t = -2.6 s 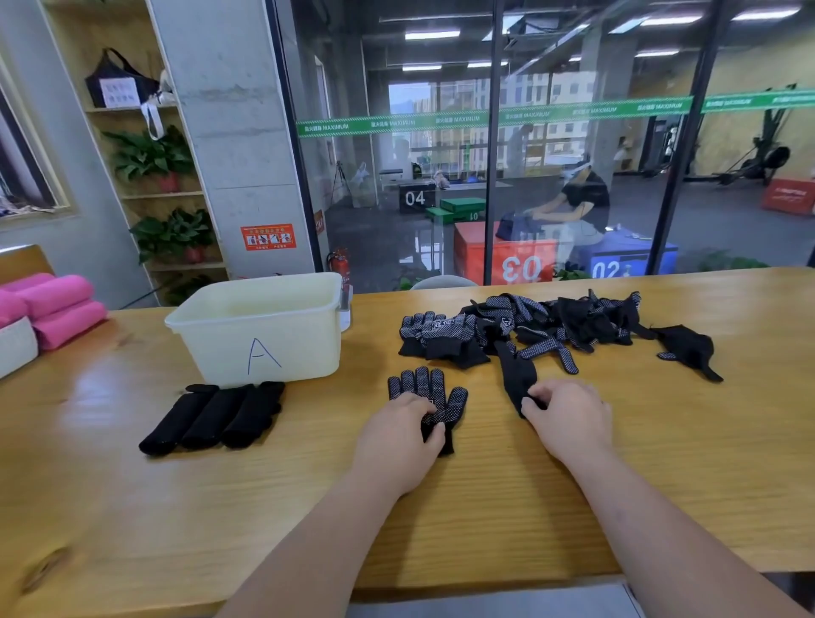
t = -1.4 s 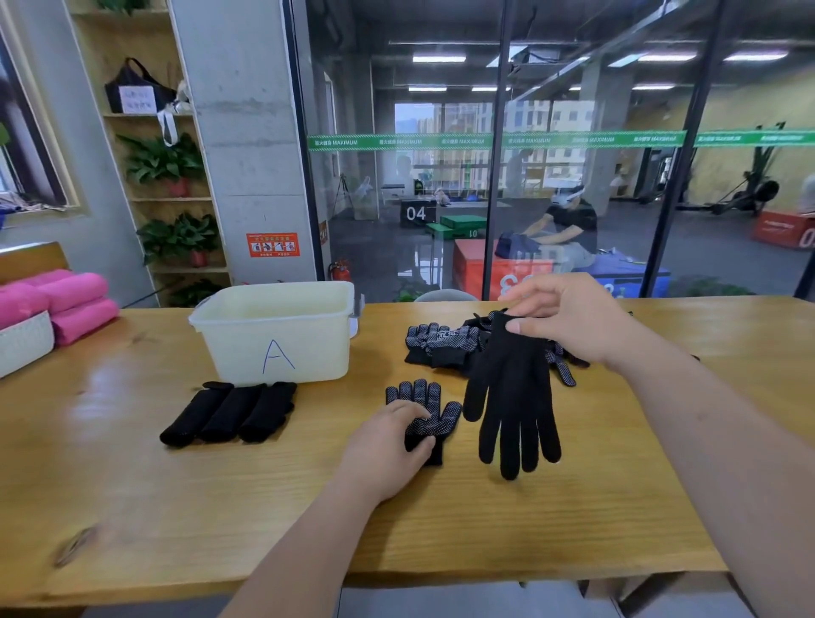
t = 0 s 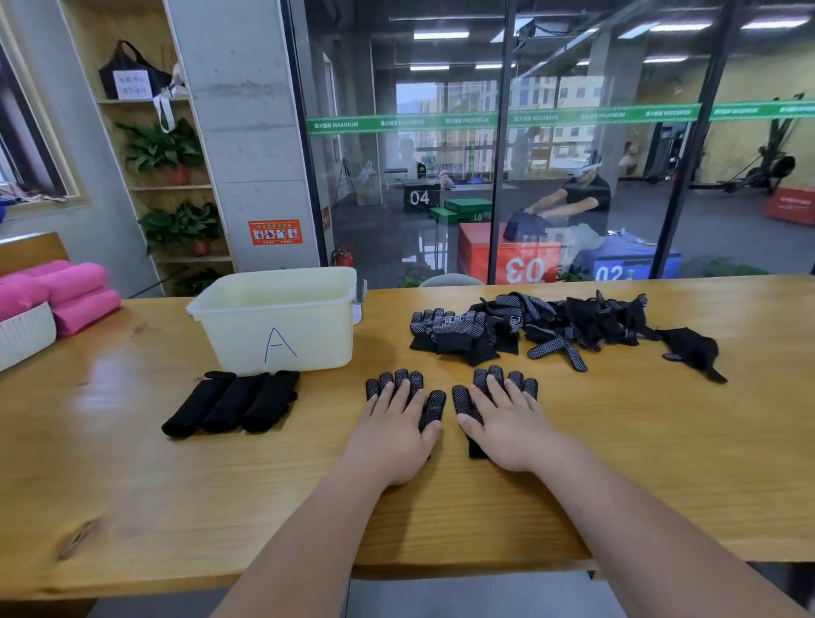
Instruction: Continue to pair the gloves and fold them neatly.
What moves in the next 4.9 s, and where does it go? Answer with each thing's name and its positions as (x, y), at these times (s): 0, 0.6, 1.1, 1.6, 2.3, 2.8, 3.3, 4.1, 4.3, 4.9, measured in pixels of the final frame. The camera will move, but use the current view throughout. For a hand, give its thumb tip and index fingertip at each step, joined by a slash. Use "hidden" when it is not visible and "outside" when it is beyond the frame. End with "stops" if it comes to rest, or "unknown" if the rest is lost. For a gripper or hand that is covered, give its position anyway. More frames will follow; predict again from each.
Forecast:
black dotted-grip glove: (402, 408) (400, 410) (389, 425) (387, 422) (371, 412) (436, 423) (432, 438) (475, 370) (488, 391) (447, 397)
black dotted-grip glove: (493, 408) (489, 414) (484, 454) (467, 439) (445, 420) stops
left hand: (436, 416)/(421, 383) (435, 421)/(419, 386) (412, 433)/(425, 405) (403, 420)/(407, 411) (385, 423)/(382, 426) (432, 404)/(434, 410) (404, 416)/(401, 405) (429, 440)/(412, 396) stops
right hand: (460, 412)/(474, 382) (455, 408)/(472, 376) (467, 411)/(465, 414) (476, 421)/(474, 427) (462, 429)/(449, 421) (460, 414)/(455, 427) (462, 439)/(469, 441) (489, 330)/(481, 310) (486, 325)/(476, 312) (450, 432)/(441, 420)

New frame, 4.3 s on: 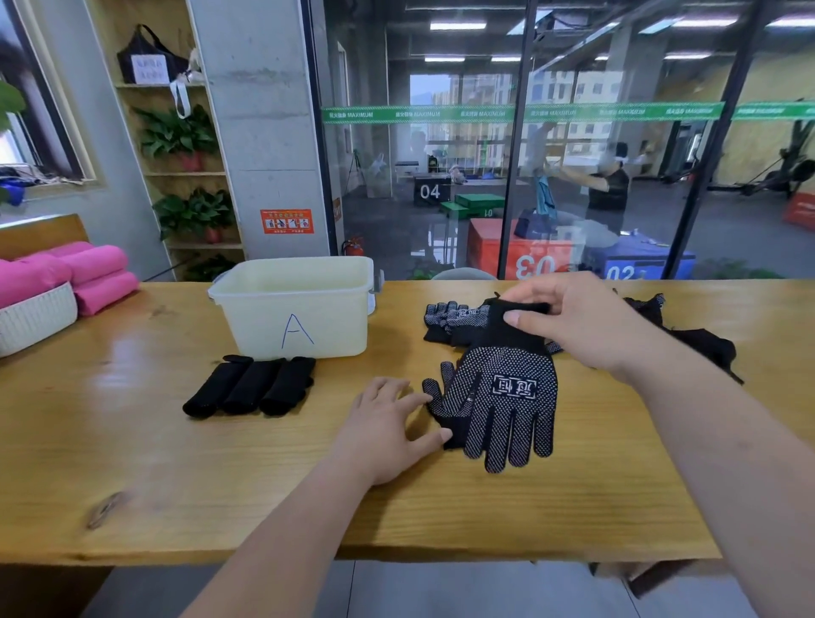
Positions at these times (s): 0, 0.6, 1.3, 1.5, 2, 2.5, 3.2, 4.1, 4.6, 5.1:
black dotted-grip glove: (508, 382) (463, 388) (461, 396) (461, 397) (464, 398) (464, 399) (464, 402) (450, 413) (445, 414) (446, 405)
left hand: (447, 428)/(428, 391) (447, 429)/(425, 390) (452, 436)/(424, 392) (452, 438)/(423, 393) (453, 438)/(422, 391) (453, 438)/(427, 393) (456, 443)/(436, 395) (419, 388)/(413, 378) (434, 421)/(428, 406) (434, 426)/(431, 416)
right hand: (509, 317)/(499, 304) (466, 423)/(456, 411) (463, 421)/(462, 416) (468, 423)/(468, 422) (466, 428)/(469, 429) (455, 399)/(468, 375) (452, 396)/(464, 370) (408, 400)/(426, 365) (441, 417)/(449, 379) (453, 434)/(450, 423)

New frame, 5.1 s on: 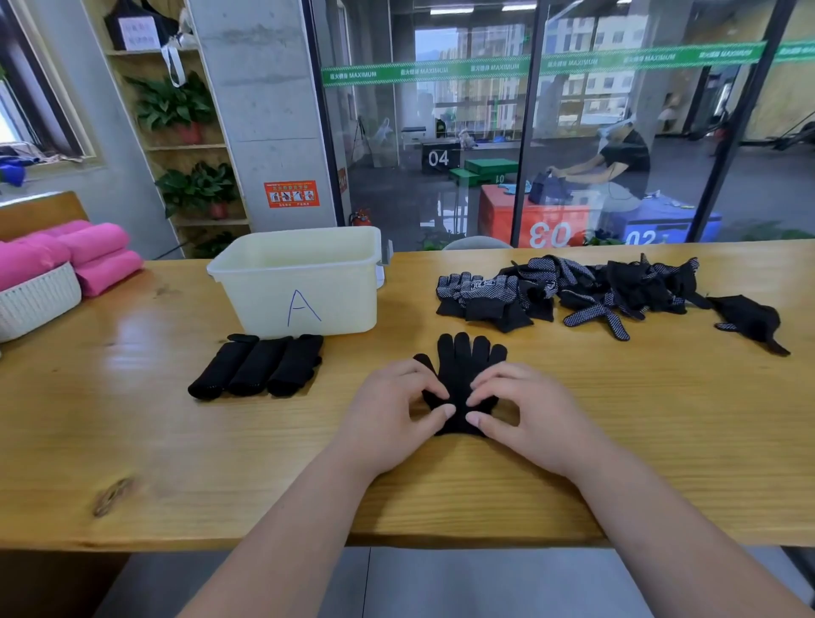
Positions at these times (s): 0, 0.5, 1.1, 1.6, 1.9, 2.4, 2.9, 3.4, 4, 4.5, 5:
left hand: (450, 406)/(446, 395) (456, 416)/(449, 399) (452, 413)/(448, 393) (444, 400)/(443, 392) (445, 399)/(437, 387) (452, 404)/(444, 393) (444, 392)/(444, 369) (432, 388)/(442, 377) (443, 397)/(442, 377) (432, 382)/(433, 364) (444, 391)/(445, 368)
right hand: (471, 414)/(467, 402) (469, 419)/(471, 407) (477, 401)/(477, 399) (480, 401)/(484, 392) (478, 399)/(490, 382) (468, 407)/(475, 392) (488, 388)/(479, 374) (492, 385)/(483, 375) (487, 396)/(475, 364) (492, 374)/(494, 359) (484, 382)/(483, 377)

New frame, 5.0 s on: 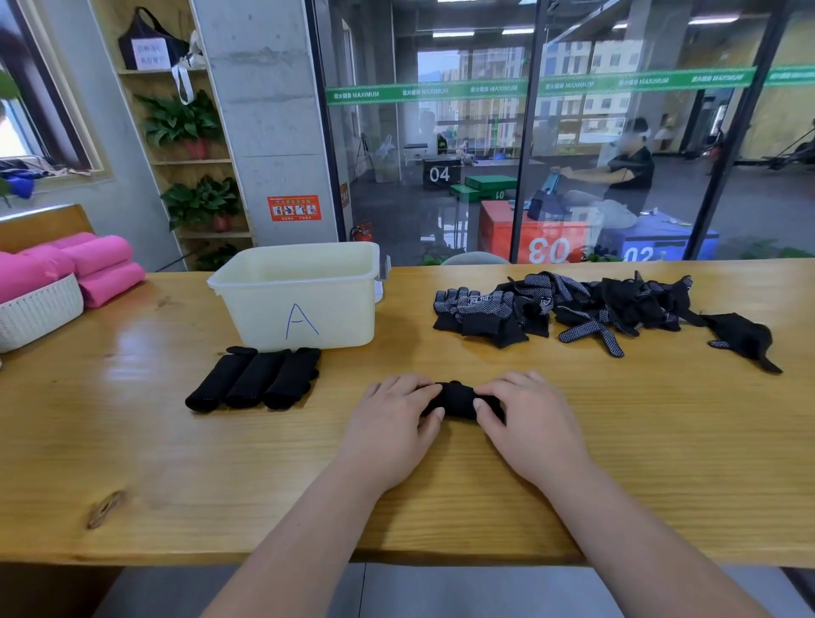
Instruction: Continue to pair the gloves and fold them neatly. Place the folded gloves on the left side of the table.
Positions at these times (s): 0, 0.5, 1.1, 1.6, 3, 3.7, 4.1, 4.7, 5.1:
black dotted-grip glove: (460, 400) (444, 419) (437, 417) (364, 397) (333, 373) stops
black dotted-grip glove: (460, 400) (444, 419) (437, 417) (364, 397) (333, 373) stops
left hand: (439, 406)/(440, 383) (423, 393)/(422, 376) (379, 404)/(381, 377) (308, 387)/(294, 359) (337, 391)/(323, 372) (447, 382)/(431, 360) (485, 373)/(467, 354) (486, 376)/(464, 355) (477, 371)/(459, 347)
right hand: (478, 397)/(477, 393) (453, 418)/(443, 381) (436, 427)/(427, 383) (355, 406)/(360, 360) (366, 387)/(373, 356) (491, 391)/(494, 358) (523, 382)/(529, 357) (485, 353)/(486, 336) (495, 338)/(488, 330)

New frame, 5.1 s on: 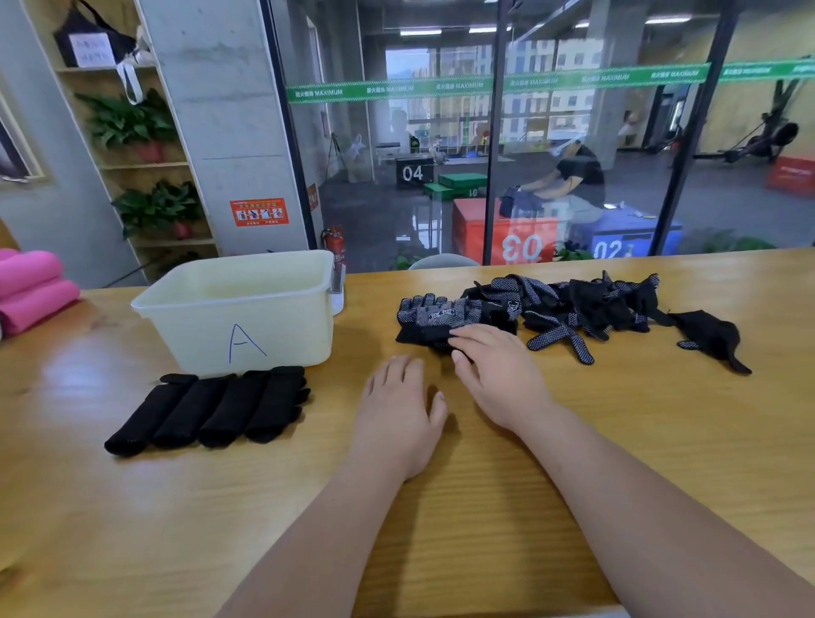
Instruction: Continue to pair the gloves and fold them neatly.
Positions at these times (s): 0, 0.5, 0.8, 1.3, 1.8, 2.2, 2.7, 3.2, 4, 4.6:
black dotted-grip glove: (444, 322) (433, 373) (434, 390) (441, 398) (448, 398) stops
black dotted-grip glove: hidden hidden hidden hidden hidden (573, 330) (570, 355) (568, 364) (518, 382) (454, 427)
crumpled black glove: hidden (478, 351) (476, 353) (493, 340) (509, 348) stops
black dotted-grip glove: hidden hidden hidden hidden hidden hidden hidden hidden (546, 419) (582, 350)
left hand: (439, 390)/(420, 363) (441, 406)/(443, 402) (448, 408)/(442, 411) (463, 420)/(463, 390) (477, 423)/(474, 383) (476, 421)/(473, 381) (475, 423)/(471, 384) (476, 427)/(467, 394) (418, 441)/(414, 414) (409, 435)/(406, 412)
right hand: (457, 352)/(451, 342) (472, 397)/(468, 399) (464, 384)/(460, 357) (482, 353)/(491, 333) (565, 350)/(574, 330) (577, 338)/(587, 335) (554, 373)/(540, 370) (582, 361)/(582, 341) (535, 338)/(531, 319) (473, 428)/(471, 428)

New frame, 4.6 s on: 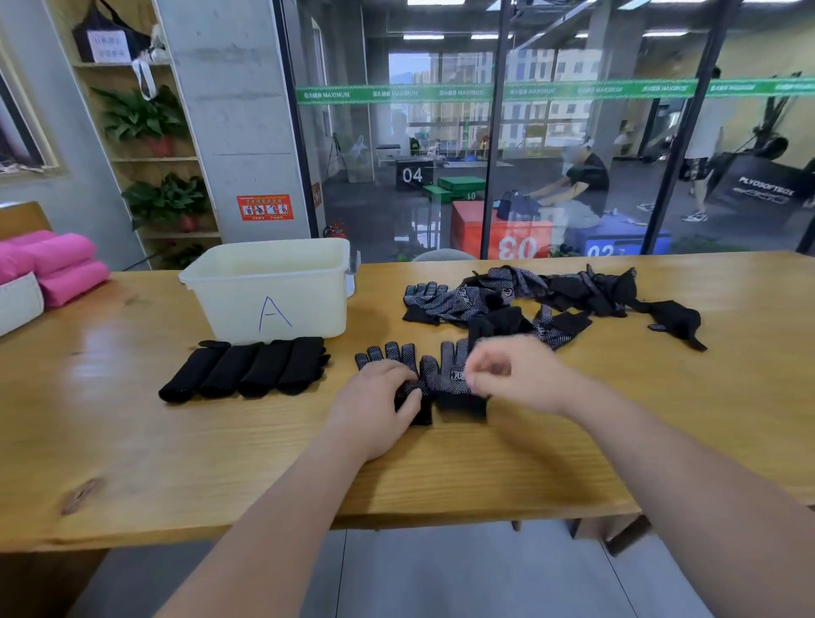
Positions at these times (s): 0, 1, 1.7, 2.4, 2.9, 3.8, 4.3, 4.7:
black dotted-grip glove: (396, 381) (396, 381) (398, 400) (389, 402) (378, 399) (374, 389) (399, 379) (426, 402)
black dotted-grip glove: (456, 378) (462, 379) (484, 401) (475, 402) (469, 399) (462, 374) stops
left hand: (418, 388)/(415, 372) (429, 389)/(424, 364) (416, 379)/(408, 354) (418, 396)/(401, 362) (413, 407)/(404, 372) (401, 406)/(395, 402) (397, 361)/(399, 365) (397, 385)/(401, 389)
right hand: (471, 379)/(470, 379) (490, 321)/(495, 318) (460, 373)/(469, 352) (439, 390)/(455, 357) (439, 405)/(440, 373) (452, 399)/(450, 393) (460, 378)/(449, 381) (449, 410)/(450, 388)

